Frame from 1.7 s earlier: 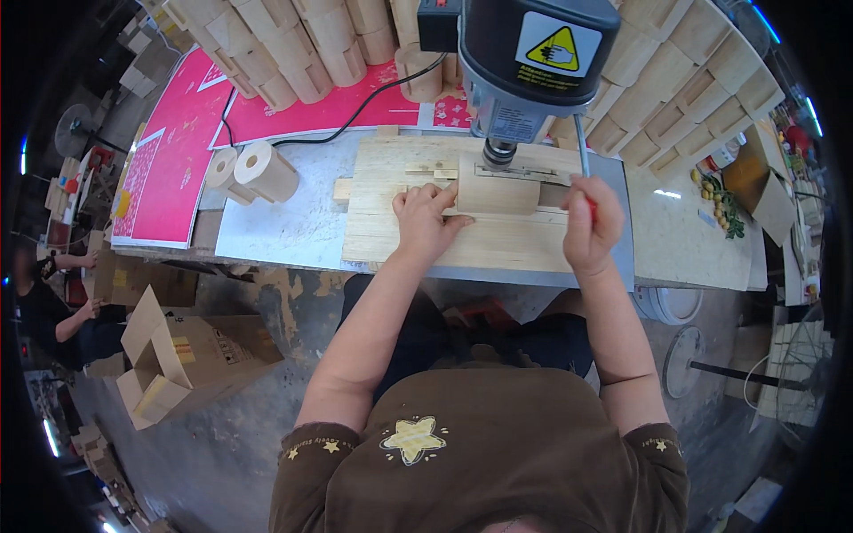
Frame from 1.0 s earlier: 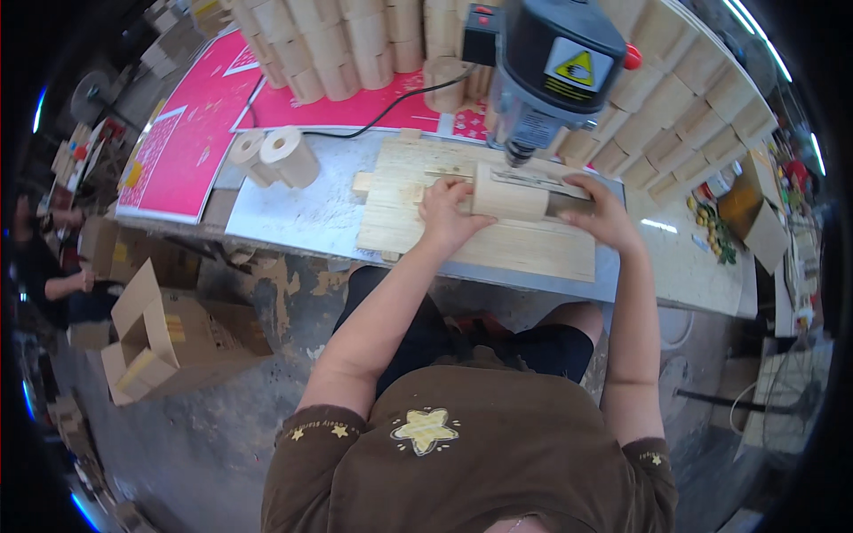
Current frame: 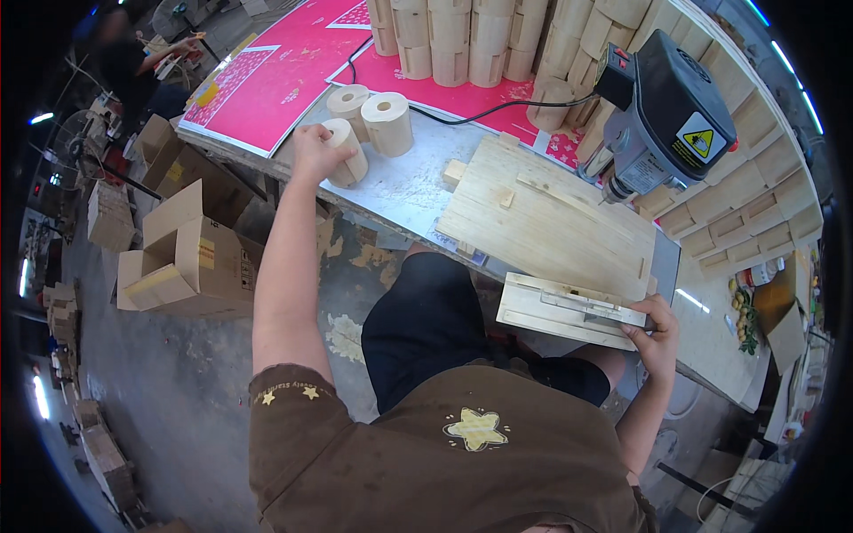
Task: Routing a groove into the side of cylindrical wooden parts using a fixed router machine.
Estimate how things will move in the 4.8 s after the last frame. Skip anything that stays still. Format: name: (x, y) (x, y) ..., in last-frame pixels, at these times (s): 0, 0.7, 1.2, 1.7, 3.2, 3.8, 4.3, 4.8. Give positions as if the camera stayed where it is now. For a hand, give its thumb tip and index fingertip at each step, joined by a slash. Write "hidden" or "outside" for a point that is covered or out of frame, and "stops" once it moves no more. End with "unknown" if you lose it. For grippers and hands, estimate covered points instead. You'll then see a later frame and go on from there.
wooden cylinder with center hole: (549, 104) (549, 104) (549, 104) (541, 84) (537, 270) (564, 262) (573, 217) (567, 214)
wooden jig with guide rail: (573, 312) (574, 300) (565, 308) (567, 298) (579, 289) (584, 279) (597, 236) (592, 235)
left hand: (349, 154)/(327, 138) (366, 108)/(357, 100) (528, 106)/(520, 83) (527, 97)/(522, 70) (547, 253)/(544, 236) (523, 239)/(524, 218) (536, 236)/(539, 202) (530, 234)/(534, 202)
right hand: (622, 327)/(631, 311) (624, 323)/(634, 309) (609, 333)/(620, 319) (606, 327)/(618, 314) (614, 300)/(622, 281) (606, 285)/(616, 269) (620, 243)/(631, 230) (660, 212)/(669, 192)

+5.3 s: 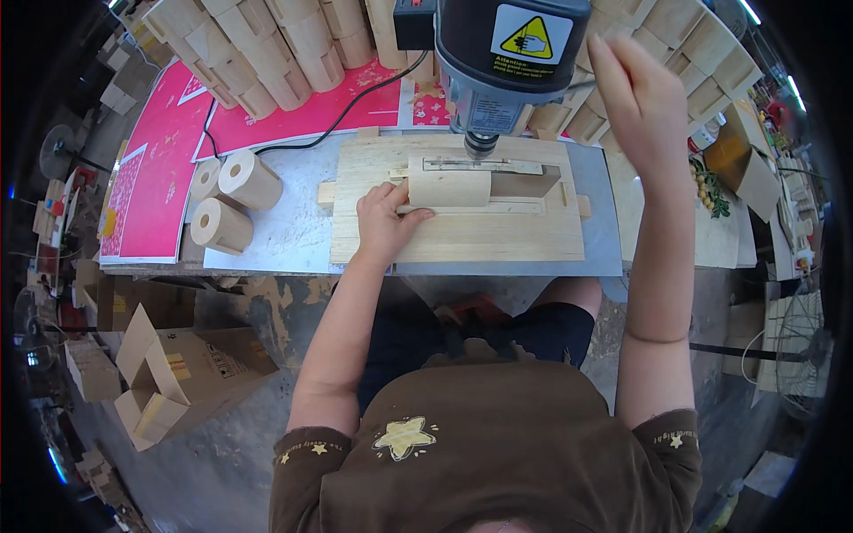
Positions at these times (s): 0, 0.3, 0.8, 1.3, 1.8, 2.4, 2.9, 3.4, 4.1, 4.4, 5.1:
wooden cylinder with center hole: (449, 183) (448, 182) (450, 184) (481, 179) (489, 180) (485, 175) (480, 178) (350, 249) (421, 249) (463, 226) (452, 176)
wooden jig with guide rail: (493, 185) (490, 185) (493, 186) (520, 182) (536, 178) (530, 178) (518, 183) (509, 291) (500, 257) (505, 236) (491, 183)
drill press lever with red knob: (626, 73) (584, 190) (588, 185) (618, 33) (577, 189) (611, 44) (595, 18) stops
left hand: (428, 216)/(418, 183) (428, 215)/(419, 181) (428, 215)/(418, 189) (456, 213)/(442, 179) (466, 214)/(452, 177) (468, 210)/(457, 176) (460, 207)/(446, 182) (329, 247)/(321, 248) (387, 221)/(385, 246) (428, 207)/(429, 223) (429, 217)/(415, 177)
right hand: (590, 51)/(599, 61) (558, 167)/(562, 164) (555, 157)/(561, 151) (588, 13)/(589, 28) (567, 176)/(559, 170) (610, 39)/(604, 39) (545, 179)/(543, 152) (565, 283)/(564, 262) (560, 263)/(563, 237) (539, 240)/(540, 218) (519, 180)/(526, 156)

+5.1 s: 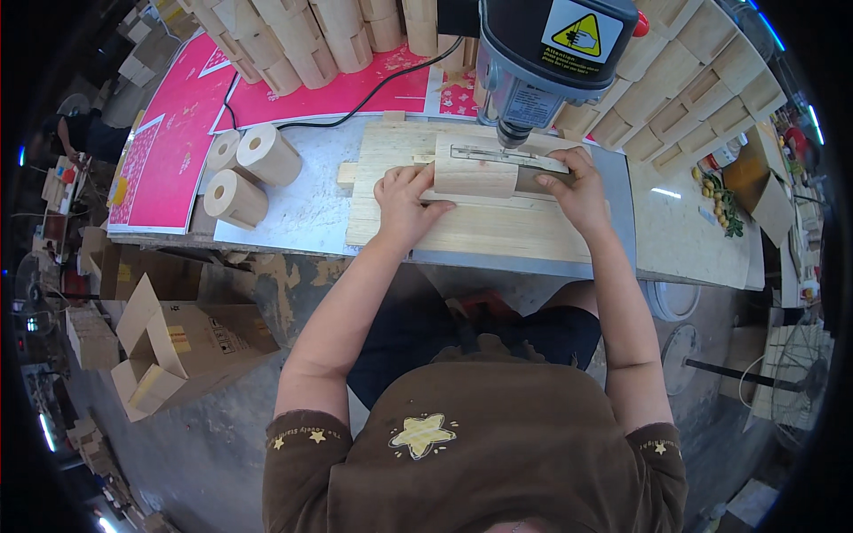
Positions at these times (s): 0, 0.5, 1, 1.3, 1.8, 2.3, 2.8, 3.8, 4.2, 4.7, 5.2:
wooden cylinder with center hole: (476, 168) (475, 170) (475, 172) (477, 169) (508, 174) (506, 174) (503, 176) (505, 177) (512, 172) stops
wooden jig with guide rail: (514, 179) (515, 180) (516, 182) (517, 180) (547, 184) stops
drill press lever with red knob: (640, 24) (635, 21) (620, 183) (581, 193) (642, 20) (607, 191) (660, 123) outside stops
left hand: (448, 206)/(438, 165) (447, 206)/(439, 177) (447, 208)/(440, 167) (446, 206)/(441, 166) (481, 208)/(474, 167) (476, 209)/(468, 171) (473, 208)/(465, 172) (477, 210)/(470, 170) stops
right hand: (543, 178)/(551, 155) (635, 17)/(626, 15) (602, 160)/(603, 164) (565, 172)/(569, 163) outside/(629, 13) (587, 174)/(588, 166) (628, 96)/(630, 85) outside outside (546, 429)/(562, 412) (693, 384)/(702, 367)

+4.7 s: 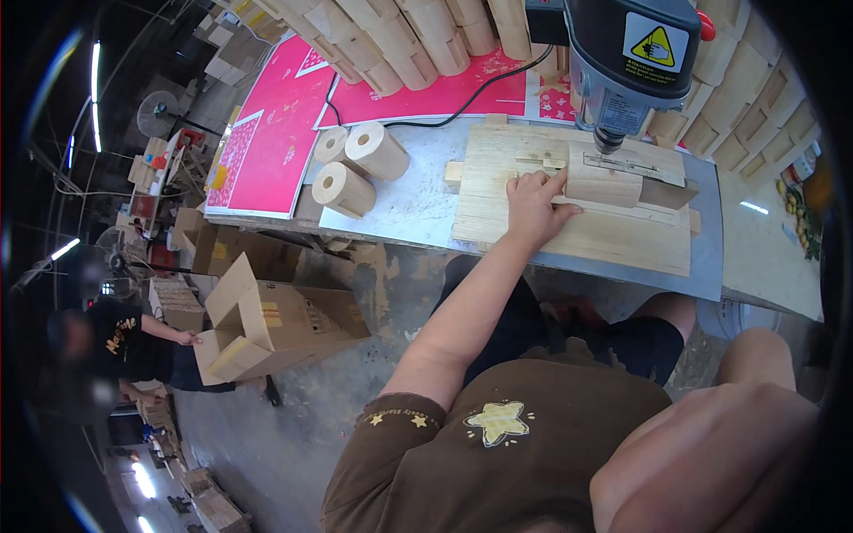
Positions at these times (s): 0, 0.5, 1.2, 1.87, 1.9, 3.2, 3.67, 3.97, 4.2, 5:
wooden cylinder with center hole: (604, 179) (608, 179) (607, 178) (607, 175) (608, 175) (596, 175) (606, 175) (617, 172) (592, 174) (515, 211)
wooden jig with guide rail: (638, 191) (641, 193) (640, 189) (640, 189) (641, 189) (635, 187) (641, 187) (651, 187) (628, 183) (641, 272)
left hand: (576, 212)/(569, 168) (578, 212)/(568, 169) (578, 212)/(568, 169) (577, 209)/(567, 166) (577, 210)/(568, 167) (574, 210)/(560, 171) (575, 205)/(561, 170) (589, 206)/(574, 168) (570, 206)/(557, 169) (482, 191)/(487, 203)
right hand: (618, 405)/(634, 391) (745, 379)/(756, 366) (728, 379)/(732, 374) (731, 385)/(739, 371) (731, 386)/(740, 370) (735, 387)/(725, 418) (716, 375)/(699, 429) (713, 401)/(712, 405) (695, 219)/(708, 186) (701, 281)/(705, 263)

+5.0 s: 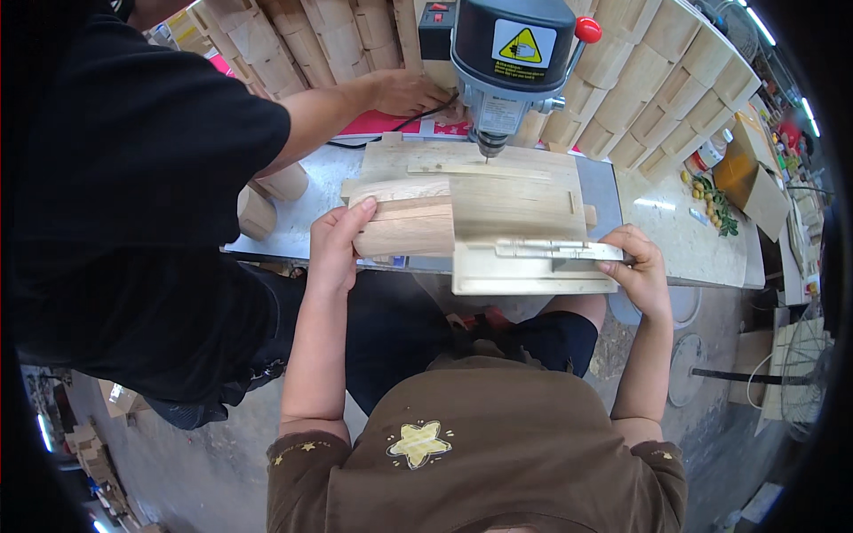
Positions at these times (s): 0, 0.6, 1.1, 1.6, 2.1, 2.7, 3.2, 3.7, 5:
wooden cylinder with center hole: (403, 219) (484, 243) (477, 195) (462, 180) (463, 188) (462, 185) (488, 193) stops
wooden jig with guide rail: (536, 266) (525, 255) (515, 205) (500, 189) (501, 196) (499, 194) (522, 197) stops
drill press lever with red knob: (586, 29) (586, 29) (586, 29) (586, 29) (597, 44) (556, 195) (581, 34) (588, 158) (587, 31)
left hand: (369, 201)/(376, 213) (429, 209)/(442, 239) (454, 235)/(439, 197) (440, 218)/(431, 196) (441, 220)/(435, 192) (439, 218)/(430, 201) (462, 221)/(453, 194) (462, 217)/(454, 196) (459, 213)/(450, 190)
right hand: (599, 266)/(601, 249) (558, 258)/(560, 238) (543, 203)/(546, 185) (535, 177)/(541, 149) (582, 34)/(585, 42) (534, 187)/(539, 178) (565, 17)/(568, 35) (568, 142)/(569, 144) (553, 200)/(557, 174)

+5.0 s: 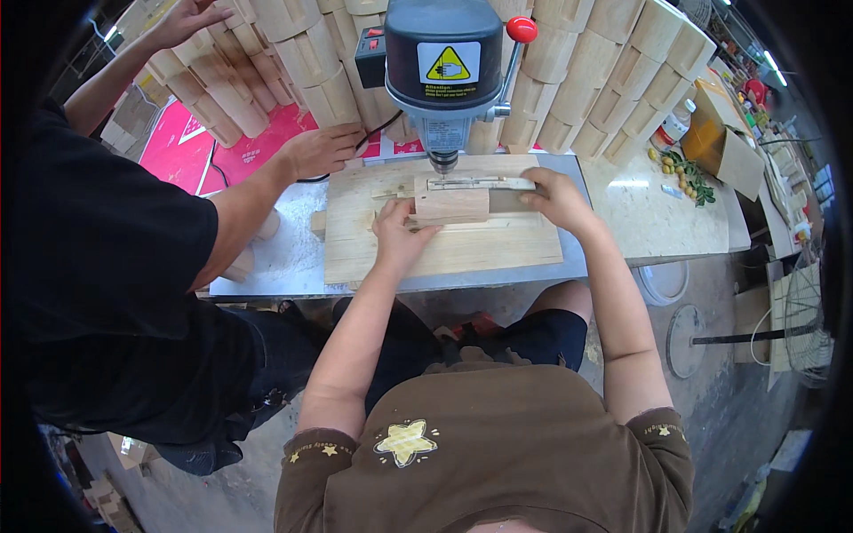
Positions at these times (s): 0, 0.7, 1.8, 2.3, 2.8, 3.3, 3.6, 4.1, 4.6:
wooden cylinder with center hole: (452, 200) (367, 249) (253, 231) (242, 248) (233, 255) stops
wooden jig with guide rail: (489, 201) (554, 297) (517, 280) (520, 279) (517, 273) (486, 240) (478, 249) stops
left hand: (430, 228)/(418, 206) (343, 237)/(357, 237) (260, 242)/(244, 232) (265, 244)/(248, 230) (344, 268)/(342, 268) (368, 260)/(366, 260) (373, 264)/(370, 263) (346, 194)/(341, 186) (318, 61)/(274, 48)
right hand: (520, 202)/(521, 176) (599, 286)/(599, 271) (582, 274)/(584, 258) (584, 273)/(586, 256) (582, 266)/(584, 251) (559, 239)/(559, 222) (537, 245)/(536, 231) stops

